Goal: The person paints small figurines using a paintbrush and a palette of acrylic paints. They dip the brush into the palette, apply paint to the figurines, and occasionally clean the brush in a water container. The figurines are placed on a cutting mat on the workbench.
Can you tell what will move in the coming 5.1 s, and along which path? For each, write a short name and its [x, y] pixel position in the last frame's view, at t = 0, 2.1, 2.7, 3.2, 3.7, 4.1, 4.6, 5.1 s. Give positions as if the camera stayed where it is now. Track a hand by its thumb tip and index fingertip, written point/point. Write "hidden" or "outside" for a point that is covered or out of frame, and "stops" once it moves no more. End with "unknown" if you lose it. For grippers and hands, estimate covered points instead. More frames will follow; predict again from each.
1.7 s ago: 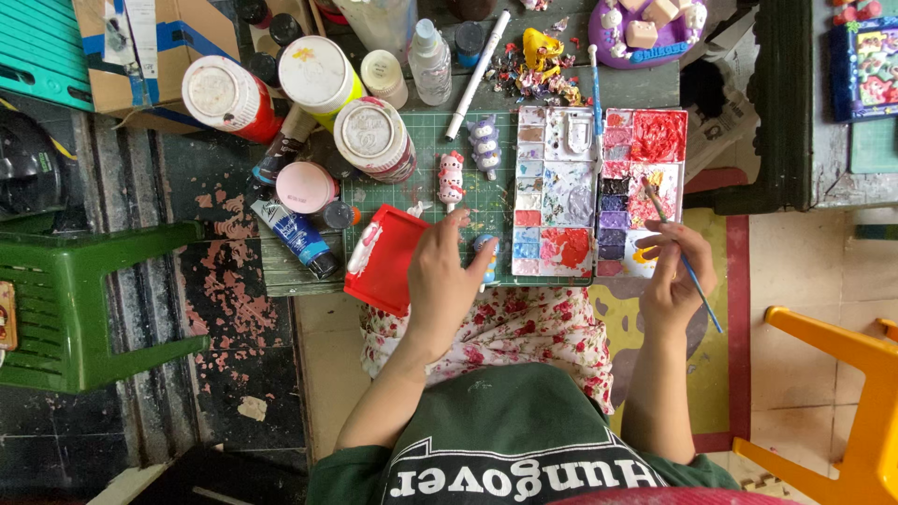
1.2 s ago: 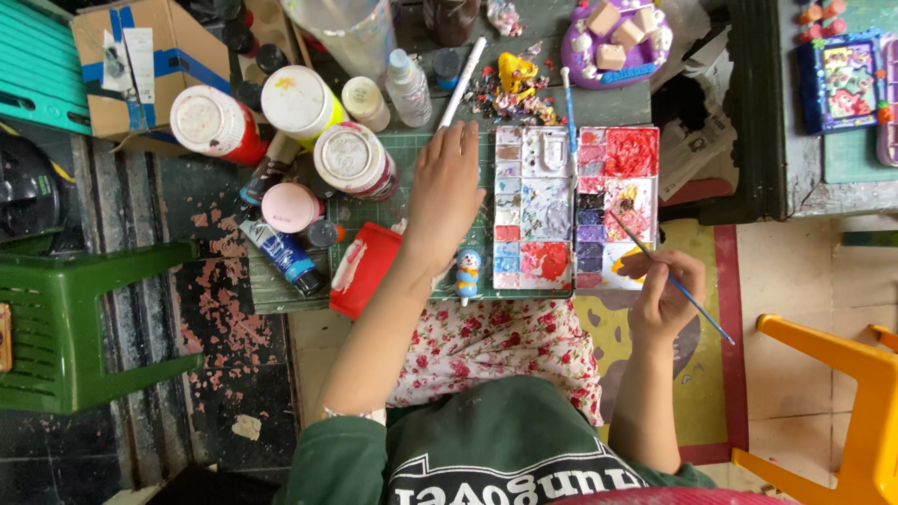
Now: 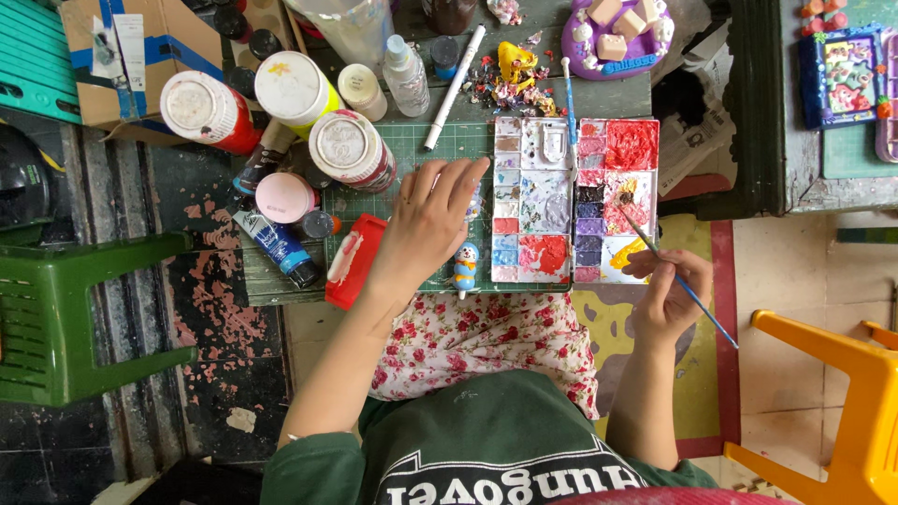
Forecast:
blue-handled paintbrush: [676, 275] hidden hidden outside outside outside outside hidden
left hand: [455, 217]/[480, 156] [434, 274]/[425, 246] [388, 281]/[379, 260] [391, 282]/[381, 260] [385, 269]/[375, 248] [384, 262]/[374, 244] [374, 265]/[365, 251] [392, 345]/[378, 323]

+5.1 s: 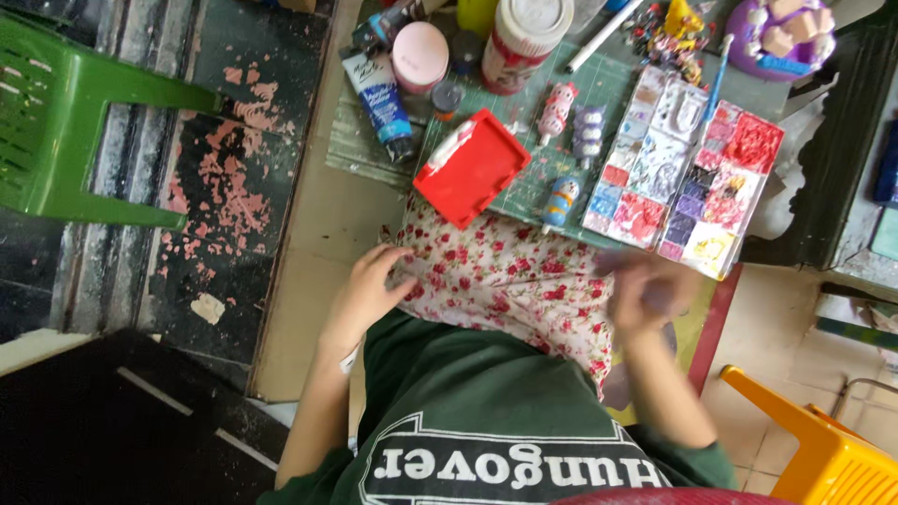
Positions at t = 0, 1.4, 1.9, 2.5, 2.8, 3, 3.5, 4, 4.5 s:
blue-handled paintbrush: hidden [503, 296] [501, 303] [611, 318] [655, 305] [685, 301] [625, 259] [633, 269] [631, 282]
blue figurine with orange stripes: [561, 201] [561, 201] [561, 201] [561, 201] [561, 201] [557, 200] [500, 191] [501, 186] [532, 234]
left hand: [413, 275]/[408, 248] [431, 279]/[434, 265] [428, 280]/[433, 264] [461, 265]/[456, 248] [544, 232]/[552, 181] [528, 232]/[546, 191] [470, 207]/[467, 169] [466, 199]/[471, 166] [494, 238]/[510, 207]
right hand: [632, 257]/[658, 254] [498, 287]/[505, 292] [498, 295]/[505, 301] [617, 309]/[623, 309] [679, 323]/[671, 310] [689, 303]/[692, 305] [621, 254]/[622, 254] [629, 262]/[629, 261] [642, 281]/[637, 278]

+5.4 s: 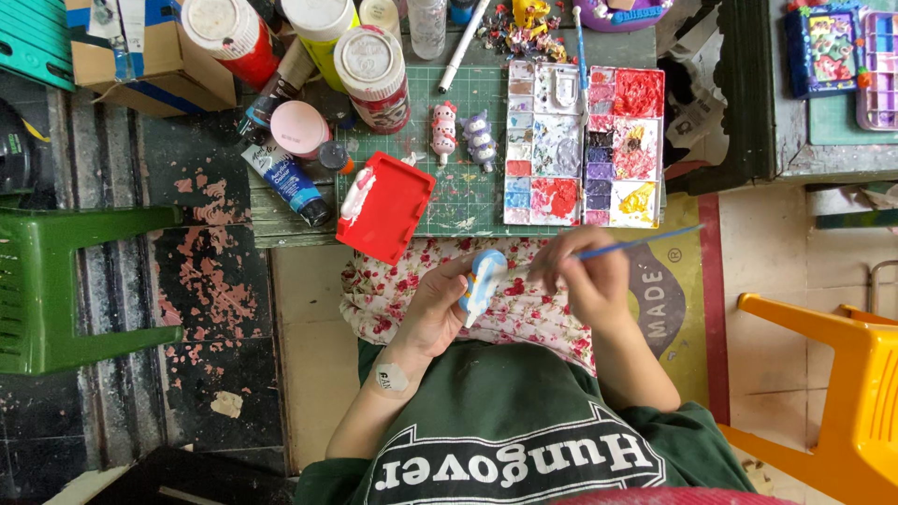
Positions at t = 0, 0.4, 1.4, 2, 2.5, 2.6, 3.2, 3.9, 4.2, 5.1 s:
blue-handled paintbrush: [603, 251] [605, 237] [611, 240] [614, 238] [579, 226] [568, 221] [604, 269] [619, 267] [622, 268] [614, 267]
blue figurine with orange stripes: [483, 283] [488, 282] [492, 284] [493, 289] [391, 254] [389, 256] [483, 284] [489, 281] [486, 282] [485, 292]
left hand: [459, 281]/[486, 257] [466, 278]/[491, 258] [471, 281]/[493, 257] [472, 285]/[492, 264] [369, 256]/[387, 223] [369, 258]/[386, 227] [464, 285]/[481, 252] [471, 281]/[486, 252] [471, 281]/[485, 251] [468, 286]/[482, 258]
right hand: [564, 258]/[565, 256] [568, 249]/[568, 250] [585, 244]/[585, 246] [599, 237]/[596, 241] [551, 210]/[552, 208] [546, 208]/[548, 206] [571, 269]/[574, 264] stops

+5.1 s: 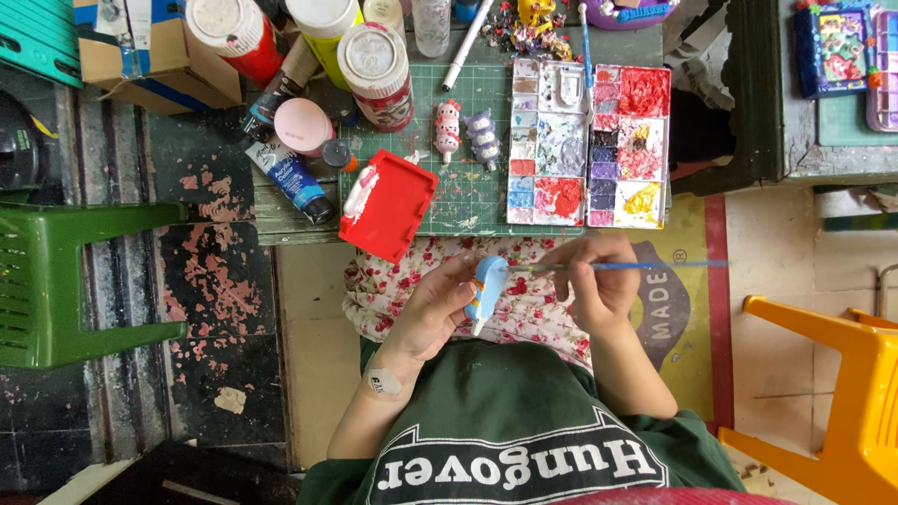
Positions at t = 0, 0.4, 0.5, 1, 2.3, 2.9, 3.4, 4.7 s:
blue-handled paintbrush: [617, 267] [589, 324] [584, 332] [585, 356] [588, 290] [595, 293] [627, 280] [630, 302]
right hand: [576, 264]/[579, 258] [542, 296]/[553, 298] [536, 303]/[547, 312] [534, 327]/[543, 332] [553, 292]/[553, 289] [561, 288]/[561, 286] [590, 276]/[592, 273] [580, 295]/[581, 289]

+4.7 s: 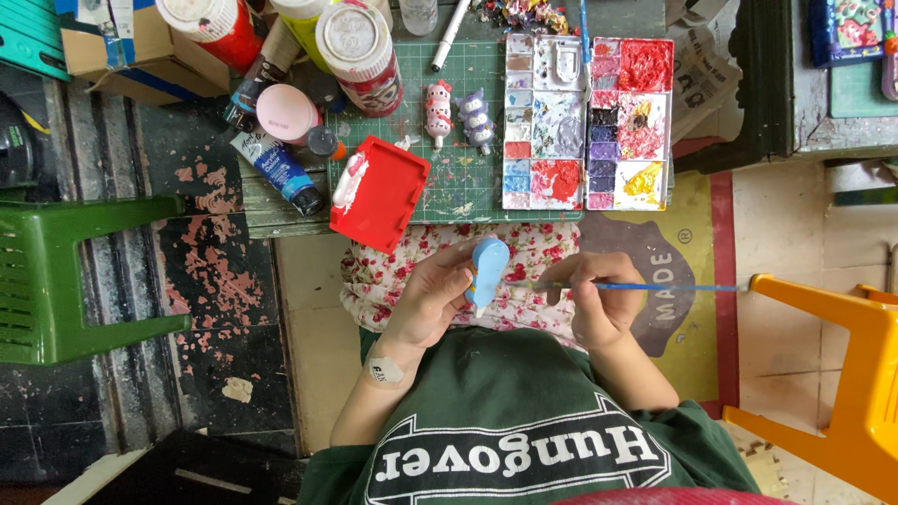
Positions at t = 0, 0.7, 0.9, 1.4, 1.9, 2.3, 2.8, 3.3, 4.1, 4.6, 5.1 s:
blue-handled paintbrush: [631, 286] [618, 260] [626, 266] [631, 249] [629, 268] [611, 248] [612, 289] [622, 308] [618, 258] [610, 266] [612, 285]
blue figurine with orange stripes: [487, 274] [487, 276] [490, 270] [491, 271] [486, 272] [485, 273] [479, 269] stops
left hand: [466, 273]/[485, 240] [470, 277]/[485, 243] [473, 281]/[481, 241] [477, 281]/[482, 241] [473, 284]/[478, 241] [469, 282]/[478, 240] [465, 279]/[475, 237] [461, 278]/[472, 237] [453, 268]/[468, 239] stops
right hand: [580, 280]/[581, 274] [584, 247]/[586, 240] [586, 255]/[590, 249] [591, 245]/[592, 239] [592, 255]/[593, 251] [582, 241]/[584, 236] [568, 273]/[568, 266] [562, 275]/[564, 274] [580, 249]/[577, 247] [576, 263]/[571, 262] [580, 273]/[579, 267]

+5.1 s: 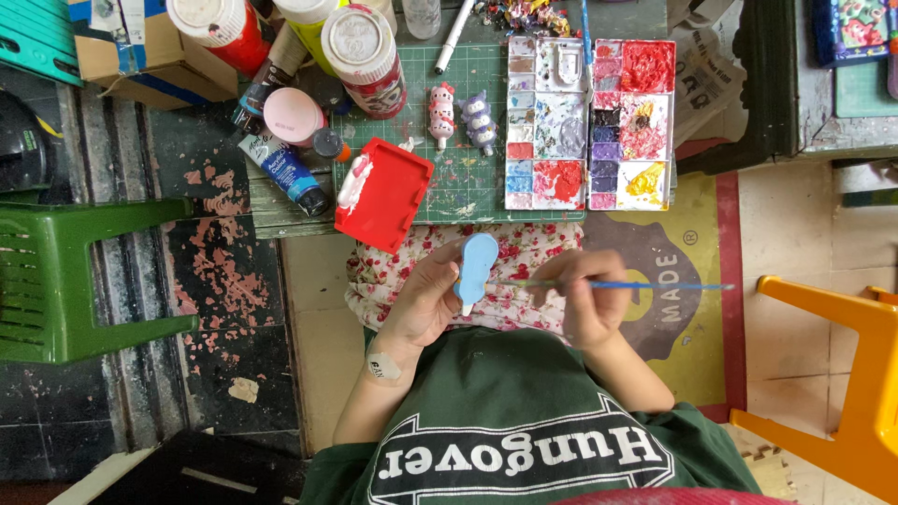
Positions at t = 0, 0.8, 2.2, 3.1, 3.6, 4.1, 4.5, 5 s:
blue-handled paintbrush: [615, 285] [655, 250] [637, 235] [652, 237] [653, 238] [666, 230] [665, 246] [669, 251]
blue figurine with orange stripes: [476, 269] [471, 195] [470, 214] [469, 214] [466, 216] [458, 152] [476, 72] [473, 92]
left hand: [452, 265]/[475, 242] [476, 213]/[458, 177] [476, 255]/[457, 200] [461, 251]/[469, 183] [460, 251]/[468, 181] [461, 192]/[437, 113] [481, 111]/[462, 33] [479, 127]/[457, 53]
right hand: [582, 273]/[581, 267] [632, 236]/[632, 234] [616, 224]/[616, 224] [636, 226]/[635, 227] [634, 226]/[633, 226] [646, 218]/[644, 219] [644, 233]/[644, 233] [653, 237]/[651, 237]

